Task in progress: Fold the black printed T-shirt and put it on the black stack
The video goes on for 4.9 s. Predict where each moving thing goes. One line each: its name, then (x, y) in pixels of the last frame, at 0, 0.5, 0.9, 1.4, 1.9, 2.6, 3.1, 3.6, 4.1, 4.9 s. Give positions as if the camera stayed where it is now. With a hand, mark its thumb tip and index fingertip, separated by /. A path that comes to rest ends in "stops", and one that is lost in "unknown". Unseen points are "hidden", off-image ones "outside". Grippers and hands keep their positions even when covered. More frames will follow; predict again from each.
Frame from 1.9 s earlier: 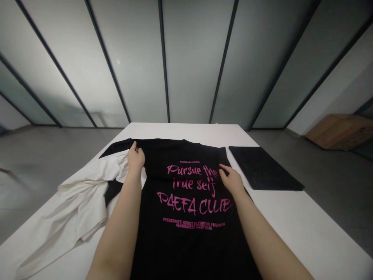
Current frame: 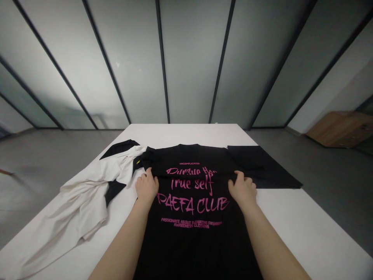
black T-shirt with pink print: (192, 202) (192, 209) (191, 223) (192, 221) (188, 203) (187, 199) (187, 199) (187, 201) (189, 224) (189, 224)
left hand: (154, 177)/(149, 169) (146, 192)/(146, 182) (157, 181)/(154, 174) (157, 158)/(156, 155) (150, 142)/(147, 139) (166, 170)/(164, 164) (150, 176)/(146, 170) (141, 188)/(140, 179) (135, 208)/(135, 199) (166, 163)/(161, 157)
right hand: (232, 181)/(236, 173) (233, 196)/(235, 189) (227, 177)/(230, 171) (226, 164)/(226, 164) unknown

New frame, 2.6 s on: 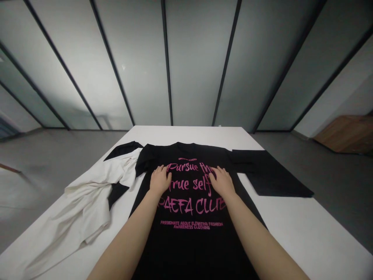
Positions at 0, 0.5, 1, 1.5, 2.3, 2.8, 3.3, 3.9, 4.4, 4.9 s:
black T-shirt with pink print: (190, 204) (191, 204) (190, 207) (193, 232) stops
left hand: (169, 173)/(168, 167) (153, 179)/(150, 173) (144, 192)/(143, 182) (138, 213)/(138, 202) (169, 166)/(164, 160) (183, 161)/(179, 155) (180, 163)/(180, 157) (166, 162)/(162, 158) (172, 163)/(168, 159) (152, 161)/(149, 158)
right hand: (210, 173)/(212, 168) (237, 183)/(237, 177) (243, 193)/(241, 187) (258, 220)/(255, 206) (215, 166)/(218, 160) (198, 167)/(202, 159) (204, 162)/(207, 156) (212, 162)/(216, 157) (204, 165)/(205, 160) (199, 168)/(201, 161)

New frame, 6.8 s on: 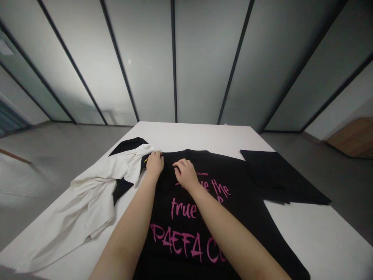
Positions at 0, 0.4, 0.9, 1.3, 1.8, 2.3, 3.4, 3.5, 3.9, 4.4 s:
left hand: (161, 158)/(160, 156) (166, 162)/(165, 155) (159, 160)/(158, 158) (164, 161)/(158, 156) (171, 164)/(168, 157) (169, 163)/(167, 156) (162, 160)/(161, 156) (165, 160)/(165, 154) (170, 163)/(166, 156) (180, 167)/(174, 159)
right hand: (176, 170)/(173, 167) (165, 187)/(174, 168) (180, 171)/(187, 168) (181, 168)/(180, 163) (183, 171)/(182, 166) (166, 185)/(172, 169) (182, 173)/(185, 162) (182, 173)/(183, 161) (173, 177)/(177, 165) (207, 170)/(205, 164)

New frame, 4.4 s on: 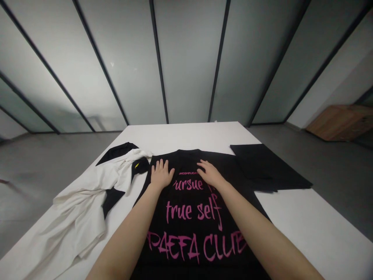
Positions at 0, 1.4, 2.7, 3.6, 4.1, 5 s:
right hand: (199, 169)/(198, 163) (262, 164)/(270, 166) (216, 171)/(213, 171) (216, 161)/(221, 154) (212, 167)/(210, 160) (229, 158)/(229, 158)

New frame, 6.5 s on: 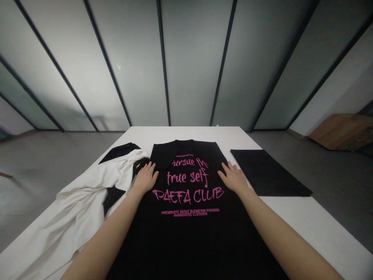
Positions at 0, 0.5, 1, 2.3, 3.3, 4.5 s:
black T-shirt with pink print: (188, 197) (188, 198) (189, 198) (191, 203) (190, 202) (187, 183)
left hand: (156, 172)/(154, 164) (142, 184)/(140, 175) (139, 189)/(137, 184) (135, 227)/(140, 216) (170, 203)/(164, 188) (165, 177)/(163, 170)
right hand: (219, 171)/(222, 163) (238, 182)/(238, 177) (245, 187)/(244, 182) (256, 219)/(247, 208) (208, 205)/(211, 189) (204, 178)/(206, 170)

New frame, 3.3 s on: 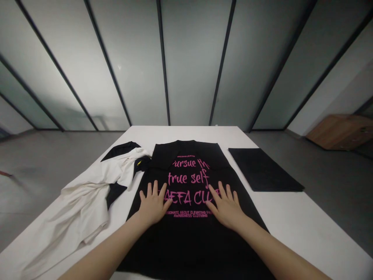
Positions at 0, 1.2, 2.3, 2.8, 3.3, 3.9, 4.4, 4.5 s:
black T-shirt with pink print: (189, 198) (186, 179) (186, 180) (186, 181) (187, 184) stops
left hand: (170, 198)/(165, 185) (166, 174)/(163, 167) (154, 237)/(155, 240) (137, 235)/(146, 232) (116, 251)/(119, 254) (179, 177)/(175, 167) (157, 181)/(152, 172) (157, 181)/(152, 173)
right hand: (206, 200)/(210, 186) (203, 175)/(205, 168) (229, 246)/(223, 243) (251, 232)/(234, 227) (256, 238)/(265, 248) (195, 181)/(197, 171) (223, 185)/(227, 175) (225, 187)/(228, 177)

